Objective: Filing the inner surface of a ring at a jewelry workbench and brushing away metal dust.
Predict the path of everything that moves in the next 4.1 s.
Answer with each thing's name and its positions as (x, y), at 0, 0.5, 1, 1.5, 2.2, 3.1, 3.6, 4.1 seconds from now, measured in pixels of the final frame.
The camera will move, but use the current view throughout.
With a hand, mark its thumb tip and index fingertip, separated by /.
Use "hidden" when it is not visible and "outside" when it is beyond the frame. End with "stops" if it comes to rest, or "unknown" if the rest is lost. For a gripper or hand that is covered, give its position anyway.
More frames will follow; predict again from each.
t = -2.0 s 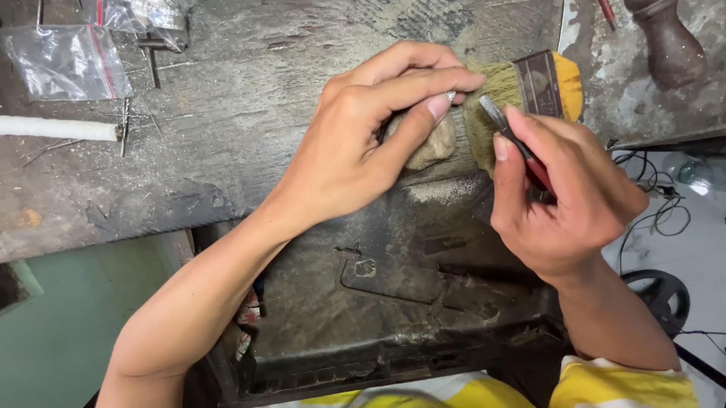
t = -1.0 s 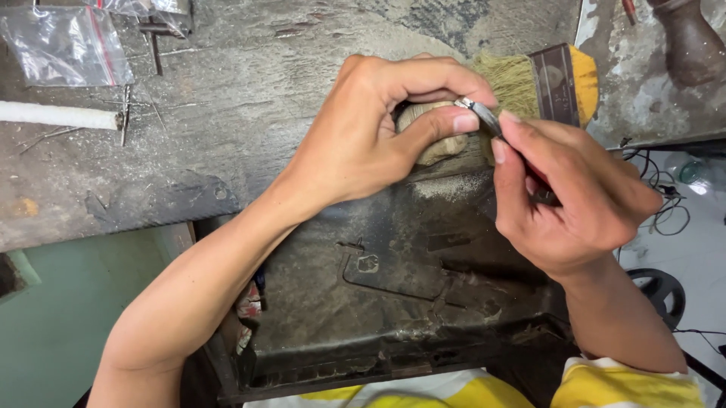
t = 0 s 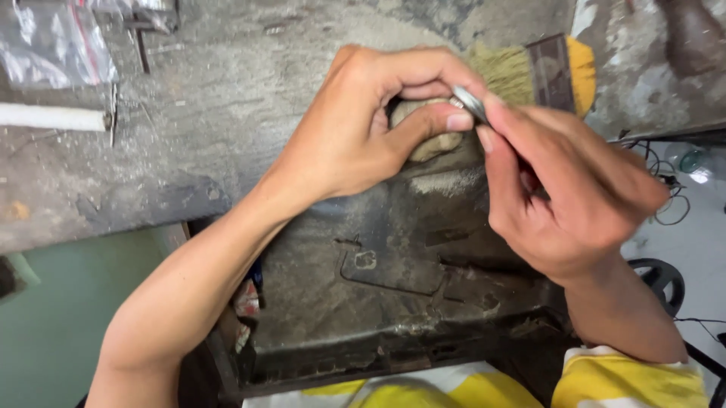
red-handled pliers: (488, 122) (507, 145) (503, 150) (541, 150) (519, 147) (505, 147) (504, 143) (502, 137)
left hand: (480, 111)/(490, 107) (475, 117)/(484, 109) (474, 113)/(481, 106) (482, 113)/(480, 79) (462, 119)/(442, 104) (473, 111)/(477, 101) (476, 113)/(482, 102) (479, 113)/(485, 106)
right hand: (486, 117)/(491, 104) (508, 130)/(509, 122) (503, 138)/(508, 130) (527, 122)/(536, 112) (501, 126)/(511, 109) (511, 145)/(518, 142) (503, 136)/(508, 126) (503, 127)/(504, 119)

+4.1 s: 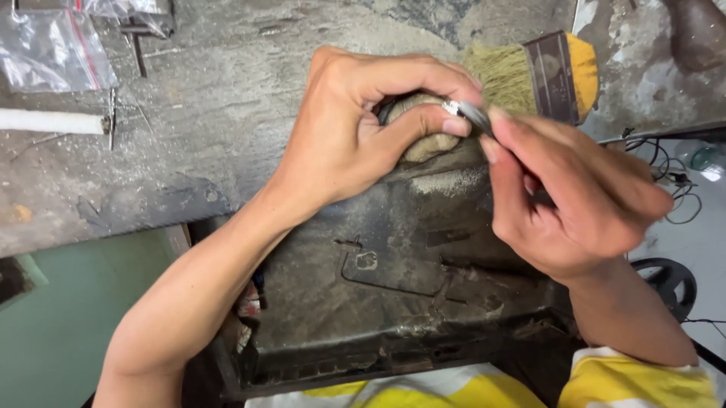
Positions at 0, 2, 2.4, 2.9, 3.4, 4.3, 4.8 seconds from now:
silver ring with dark stone: (451, 108) (369, 270) (366, 250) (362, 224) (363, 177) (380, 39) (379, 38)
red-handled pliers: (495, 136) (504, 22) stops
wide brush with yellow handle: (540, 79) (625, 213) (422, 243) (411, 224) (565, 194) outside (479, 56)
left hand: (473, 112)/(478, 104) (373, 268)/(373, 261) (361, 247)/(364, 242) (348, 234)/(345, 241) (375, 190)/(373, 167) (393, 58)/(386, 17) (392, 44)/(395, 16)
right hand: (498, 126)/(499, 118) (590, 291)/(623, 226) (526, 250)/(467, 240) (496, 229)/(452, 208) (584, 185)/(610, 186) (603, 3)/outside (536, 45)/outside

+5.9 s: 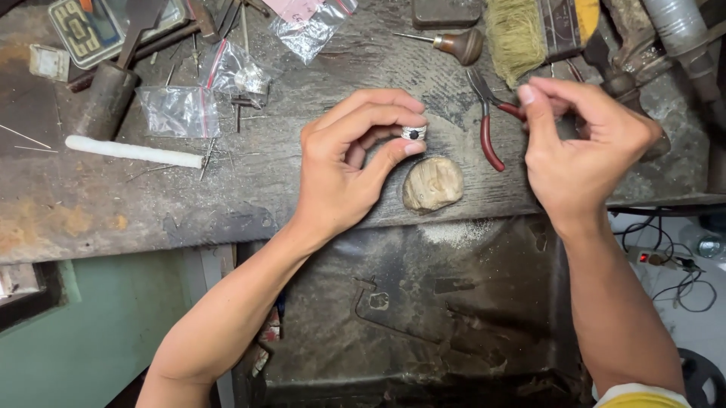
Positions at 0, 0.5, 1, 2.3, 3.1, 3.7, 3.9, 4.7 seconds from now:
silver ring with dark stone: (413, 134) (418, 135) (430, 131) (450, 170) (445, 189) (446, 185) (443, 198) (422, 219)
left hand: (422, 139)/(422, 124) (427, 143)/(429, 126) (425, 138)/(436, 117) (460, 192)/(450, 128) (456, 199)/(440, 136) (446, 196)/(431, 124) (435, 202)/(428, 132) (361, 145)/(373, 146)
right hand: (530, 82)/(536, 73) (522, 105)/(525, 84) (449, 186)/(467, 131) (516, 284)/(527, 142) (522, 314)/(531, 167) (533, 319)/(525, 172) (425, 344)/(372, 277) (355, 254)/(360, 210)

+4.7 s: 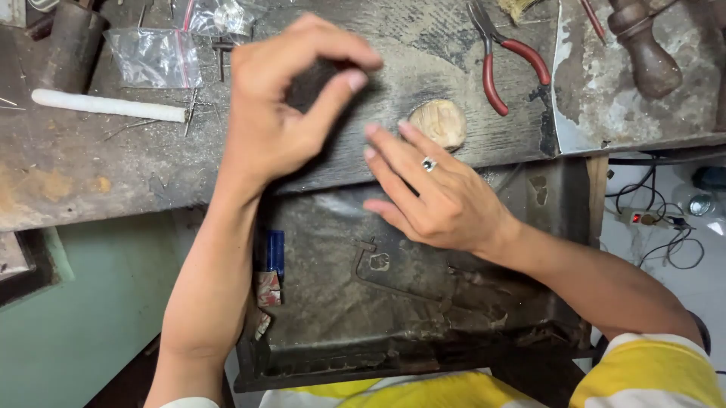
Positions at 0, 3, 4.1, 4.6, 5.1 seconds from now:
silver ring with dark stone: (429, 164) (469, 147) (451, 131) (449, 133) (457, 146)
right hand: (359, 206)/(362, 158) (388, 166)/(389, 155) (371, 158)/(377, 152) (369, 160)/(378, 157) (374, 187)/(378, 172)

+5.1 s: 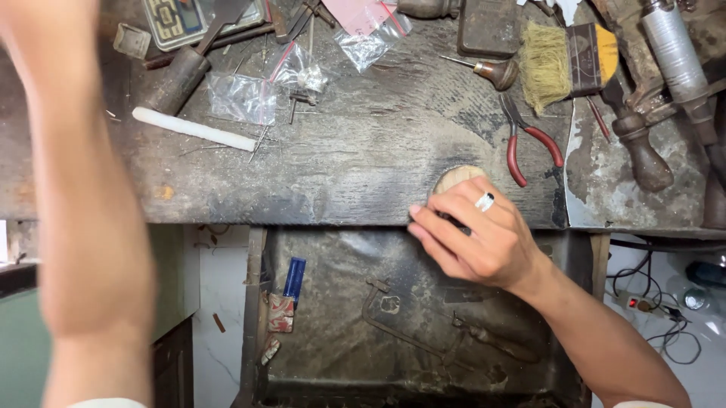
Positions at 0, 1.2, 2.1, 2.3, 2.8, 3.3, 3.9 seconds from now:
silver ring with dark stone: (484, 202) hidden (429, 211) (432, 204) (427, 206) (435, 213) (433, 209)
left hand: (59, 3)/(76, 18) (446, 270)/(449, 262) (428, 222)/(435, 196) (427, 214)/(434, 191) (431, 213)/(427, 177) (432, 209)/(430, 174) (437, 219)/(435, 191)
right hand: (409, 226)/(414, 213) (565, 284)/(474, 209) (489, 244)/(473, 183) (474, 211)/(478, 200) (447, 223)/(460, 212) (451, 208)/(453, 208) (482, 193)/(485, 188)

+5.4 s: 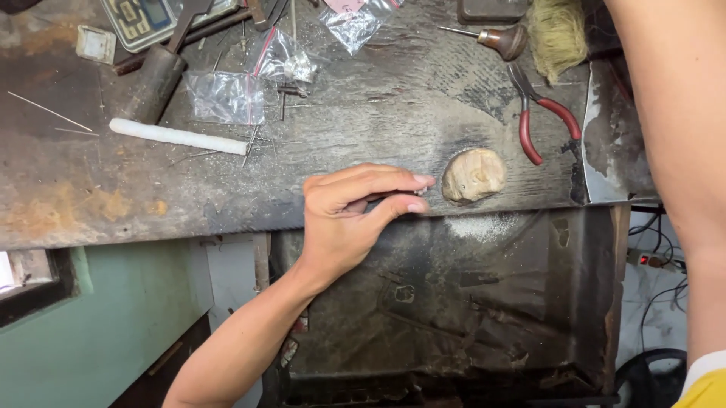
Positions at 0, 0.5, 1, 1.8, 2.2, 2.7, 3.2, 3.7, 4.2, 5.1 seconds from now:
silver ring with dark stone: (421, 190) (415, 181) (442, 186) (522, 175) stops
long slim metal file: hidden hidden hidden (516, 203) (516, 202) (509, 191) (502, 176) (497, 160) (494, 152) (494, 160)
left hand: (426, 199)/(421, 188) (418, 192)/(413, 172) (448, 201)/(447, 172) (520, 187)/(522, 115) (517, 178)/(516, 122) (515, 177)/(507, 131) (517, 177)/(508, 130) (516, 178)/(502, 137) (516, 178)/(506, 136) (514, 176)/(506, 130)

